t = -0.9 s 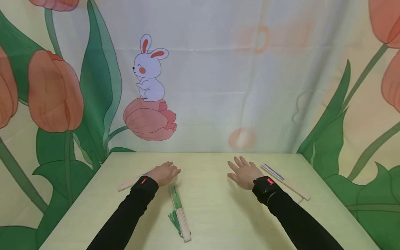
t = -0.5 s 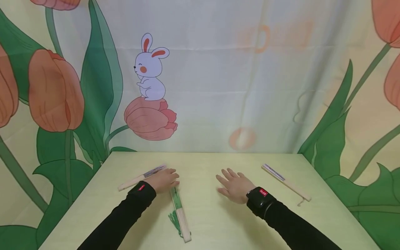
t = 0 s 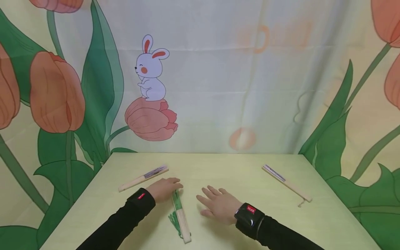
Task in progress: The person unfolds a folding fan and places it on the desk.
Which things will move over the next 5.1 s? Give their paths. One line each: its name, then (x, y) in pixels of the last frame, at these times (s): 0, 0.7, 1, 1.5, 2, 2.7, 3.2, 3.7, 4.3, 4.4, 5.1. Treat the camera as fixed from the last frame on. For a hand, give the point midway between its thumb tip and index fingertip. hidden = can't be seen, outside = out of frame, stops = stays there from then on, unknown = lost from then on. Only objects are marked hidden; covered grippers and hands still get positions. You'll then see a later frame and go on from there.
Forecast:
green folding fan with tassel: (181, 213) (181, 213) (181, 213) (179, 210) (178, 210) (193, 198) (203, 190) (209, 182) (214, 169) (215, 168) (212, 164)
left hand: (178, 186) (179, 194) (179, 194) (177, 194) (175, 196) (185, 185) (197, 173) (202, 164) (212, 167) (213, 164) (211, 162)
right hand: (199, 201) (187, 214) (181, 218) (177, 220) (178, 221) (195, 194) (204, 196) (208, 189) (210, 173) (210, 169) (213, 164)

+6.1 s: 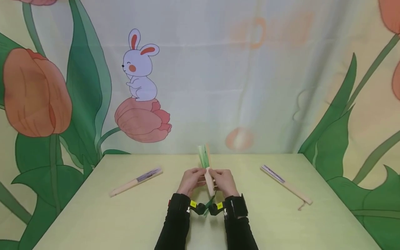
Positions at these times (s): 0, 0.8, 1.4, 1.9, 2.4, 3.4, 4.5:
right hand: (208, 169) (210, 170) (210, 170) (212, 170) (214, 170) (216, 170) (219, 169)

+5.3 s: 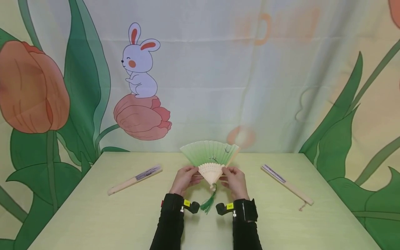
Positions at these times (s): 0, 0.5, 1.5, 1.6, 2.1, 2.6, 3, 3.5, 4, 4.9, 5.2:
green folding fan with tassel: (210, 160) (212, 160) (215, 159) (215, 159) (217, 157) (216, 157) (215, 157) (215, 156) (216, 154) (217, 155) (219, 157)
left hand: (199, 167) (199, 168) (199, 166) (198, 166) (198, 166) (196, 165) (195, 165) (194, 165) (193, 164) (188, 163) (185, 163)
right hand: (222, 167) (226, 166) (231, 166) (231, 166) (234, 168) (237, 166) (238, 167) (239, 167) (241, 166) (243, 166) (244, 167)

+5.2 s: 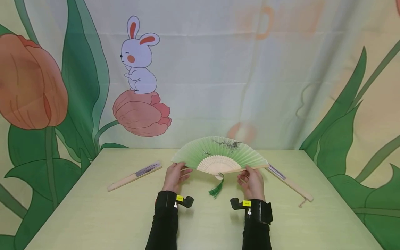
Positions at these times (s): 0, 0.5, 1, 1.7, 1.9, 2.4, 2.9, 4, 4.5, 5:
green folding fan with tassel: (219, 154) (215, 156) (212, 160) (195, 164) (191, 167) (181, 174) (179, 178) (181, 182) stops
left hand: (185, 160) (182, 161) (173, 163) (161, 182) (159, 190) (154, 198) (154, 202) (144, 192) (137, 175) (139, 173)
right hand: (244, 164) (244, 164) (241, 165) (225, 162) (220, 161) (212, 162) (210, 163) (219, 158) (209, 163) (193, 182)

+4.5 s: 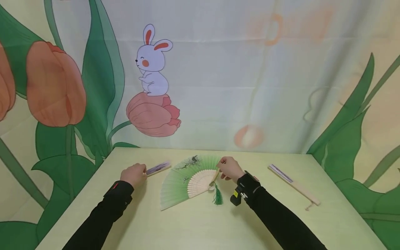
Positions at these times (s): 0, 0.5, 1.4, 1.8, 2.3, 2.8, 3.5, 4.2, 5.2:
white and purple folding fan: (148, 173) (149, 173) (144, 174) (152, 168) (176, 162) (194, 162) (212, 165) (223, 170) (224, 172)
left hand: (147, 173) (149, 171) (145, 175) (154, 169) (178, 165) (196, 166) (215, 166) (219, 174) (221, 174)
right hand: (216, 164) (201, 181) (198, 188) (199, 189) (204, 188) (202, 189) (204, 185) (215, 185) (221, 181)

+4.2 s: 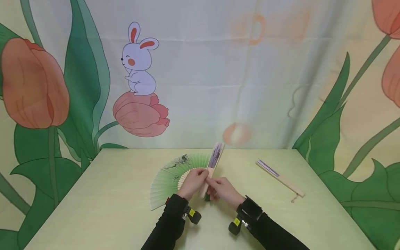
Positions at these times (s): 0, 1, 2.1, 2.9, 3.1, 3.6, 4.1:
right hand: (205, 183) (210, 178) (211, 177) (214, 177) (215, 176) stops

